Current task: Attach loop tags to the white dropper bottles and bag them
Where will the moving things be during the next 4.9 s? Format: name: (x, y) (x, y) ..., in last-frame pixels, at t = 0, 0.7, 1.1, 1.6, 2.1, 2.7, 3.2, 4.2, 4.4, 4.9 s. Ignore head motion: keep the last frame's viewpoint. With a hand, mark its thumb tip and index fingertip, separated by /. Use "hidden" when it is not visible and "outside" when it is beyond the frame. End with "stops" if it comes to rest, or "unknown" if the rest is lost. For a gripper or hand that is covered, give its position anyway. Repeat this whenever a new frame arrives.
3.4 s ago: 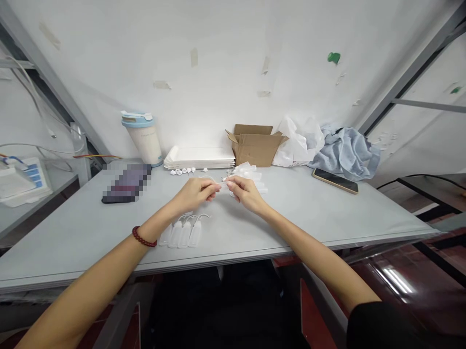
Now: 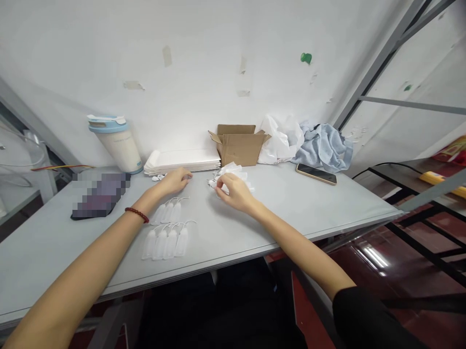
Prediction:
white dropper bottle with loop tag: (182, 242) (189, 244) (207, 200) (216, 183) (211, 189) (212, 192) (210, 189) (216, 188) stops
small white bottle cap: hidden hidden (184, 184) (199, 182) (204, 185) (205, 191) (204, 185) (207, 185) stops
left hand: (188, 181)/(193, 180) (188, 187)/(192, 186) (186, 187)/(189, 187) (203, 185)/(204, 186) (207, 185)/(205, 196) (211, 193)/(204, 201) (213, 183)/(206, 198) (214, 188)/(208, 197) (214, 186)/(206, 197) (212, 189)/(210, 193)
right hand: (216, 188)/(218, 190) (185, 252)/(183, 244) (203, 203)/(202, 201) (215, 184)/(221, 182) (211, 192)/(218, 188) (210, 192)/(218, 189) (210, 186)/(219, 187) (214, 180)/(221, 186) (213, 179)/(219, 186) (217, 177)/(222, 187)

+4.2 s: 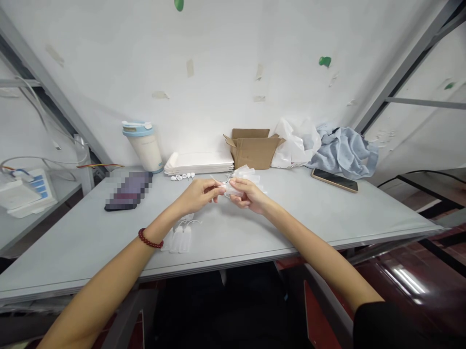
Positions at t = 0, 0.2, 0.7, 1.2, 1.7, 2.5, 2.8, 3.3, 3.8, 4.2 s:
small white bottle cap: (221, 186) (222, 185) (222, 186) (222, 186) (222, 189) (223, 188) (224, 191) (227, 194) stops
left hand: (228, 190)/(222, 198) (228, 187)/(220, 197) (226, 190)/(224, 194) (227, 186)/(221, 200) (226, 193)/(217, 202) (227, 188)/(217, 204) (229, 193)/(218, 207) (232, 195)/(219, 211) (231, 199)/(221, 212) (227, 199)/(220, 208)
right hand: (228, 181)/(234, 187) (228, 180)/(232, 187) (231, 179)/(235, 189) (231, 183)/(227, 182) (229, 180)/(233, 190) (229, 179)/(236, 194) (230, 177)/(237, 195) (231, 181)/(240, 199) (230, 187)/(241, 200) (229, 190)/(241, 204)

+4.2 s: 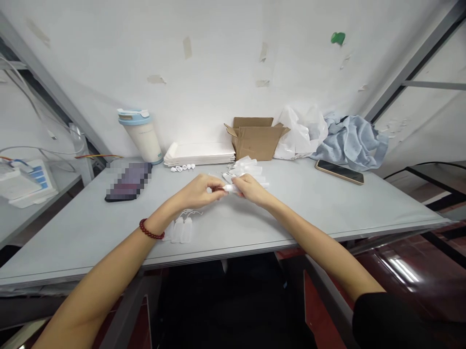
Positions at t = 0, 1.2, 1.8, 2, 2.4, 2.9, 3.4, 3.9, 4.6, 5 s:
white dropper bottle with loop tag: (231, 189) (233, 178) hidden hidden hidden hidden hidden hidden hidden hidden
white dropper bottle with loop tag: hidden (192, 201) (192, 201) (192, 201) (189, 202) (198, 196) (206, 172) (204, 171) (207, 172) (207, 169)
small white bottle cap: hidden hidden hidden (189, 167) (193, 163) (195, 165) (199, 166) (199, 167) (203, 169) (201, 165)
left hand: (228, 190)/(221, 199) (192, 173)/(199, 171) (198, 171)/(203, 170) (201, 169)/(203, 167) (200, 165)/(197, 164) (202, 168)/(198, 166) (204, 166)/(201, 168) (205, 166)/(199, 173) (206, 172)/(206, 171) (206, 160)/(196, 162)
right hand: (230, 181)/(242, 195) (233, 177)/(229, 177) (223, 185)/(221, 186) (213, 193)/(210, 192) (187, 196)/(193, 195) (197, 199)/(204, 204) (204, 176)/(209, 177) (205, 176)/(205, 173) (205, 176)/(207, 171) (205, 173)/(207, 169)

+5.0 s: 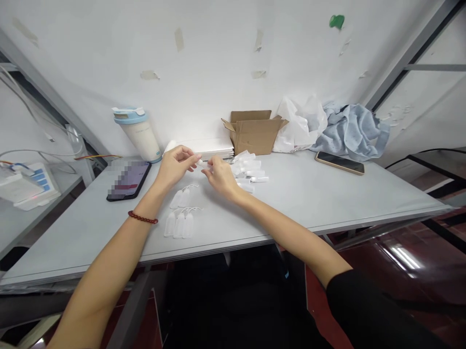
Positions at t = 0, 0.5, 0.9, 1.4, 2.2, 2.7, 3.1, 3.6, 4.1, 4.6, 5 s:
white dropper bottle with loop tag: (205, 165) (206, 164) (205, 165) (206, 165) (208, 166) (207, 167) (206, 165) (210, 163) (208, 165) (237, 159) hidden
left hand: (204, 156)/(194, 158) (206, 167)/(194, 157) (204, 161)/(198, 169) (206, 162)/(202, 170) (208, 167)/(204, 165) (206, 163)/(201, 175) (205, 164)/(202, 171) (207, 161)/(207, 169) (207, 165)/(202, 175) (177, 167)/(184, 163) (187, 174)/(191, 173)
right hand: (204, 170)/(206, 165) (205, 170)/(206, 165) (205, 170)/(204, 166) (207, 168)/(205, 166) (205, 169)/(204, 164) (208, 169)/(203, 165) (200, 163)/(208, 167) (208, 154)/(215, 163) (207, 155)/(213, 165) (236, 157)/(232, 153) (206, 171)/(206, 173)

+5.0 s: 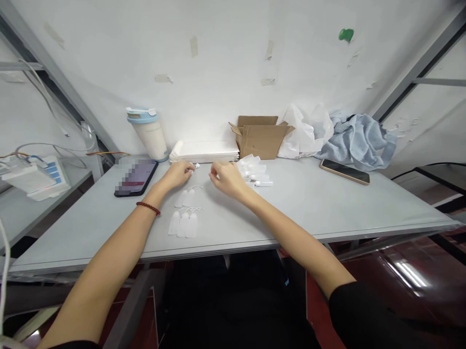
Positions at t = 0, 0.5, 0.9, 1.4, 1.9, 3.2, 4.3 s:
white dropper bottle with loop tag: (189, 198) (189, 198) (191, 199) (204, 180) (209, 162) (217, 170) (215, 168)
small white bottle cap: hidden hidden (199, 168) (194, 157) (201, 159) (211, 169) (210, 167)
left hand: (192, 174)/(196, 174) (195, 177)/(197, 178) (203, 170)/(201, 169) (200, 159)/(197, 160) (207, 160)/(205, 166) (215, 169)/(213, 174) (219, 170)/(215, 173)
right hand: (212, 172)/(211, 174) (190, 203)/(185, 199) (187, 203)/(191, 203) (203, 184)/(202, 182) (209, 168)/(218, 167) (217, 165)/(222, 170) (214, 158)/(218, 167)

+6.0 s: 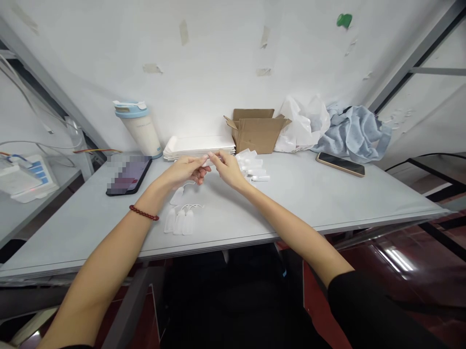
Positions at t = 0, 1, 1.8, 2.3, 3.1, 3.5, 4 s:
white dropper bottle with loop tag: (210, 161) (216, 165) (218, 167) (216, 165) (216, 172) (220, 163) (212, 179)
small white bottle cap: (205, 159) (212, 166) (214, 168) (211, 164) hidden hidden (214, 174)
left hand: (212, 157)/(208, 171) (217, 165)/(211, 177) (217, 171)/(207, 180) (219, 164)/(210, 179) unknown
right hand: (209, 153)/(212, 162) (217, 151)/(219, 162) (218, 161)/(222, 170) (215, 157)/(221, 169) (214, 168)/(219, 172) (217, 161)/(217, 158) (185, 198)/(177, 191)

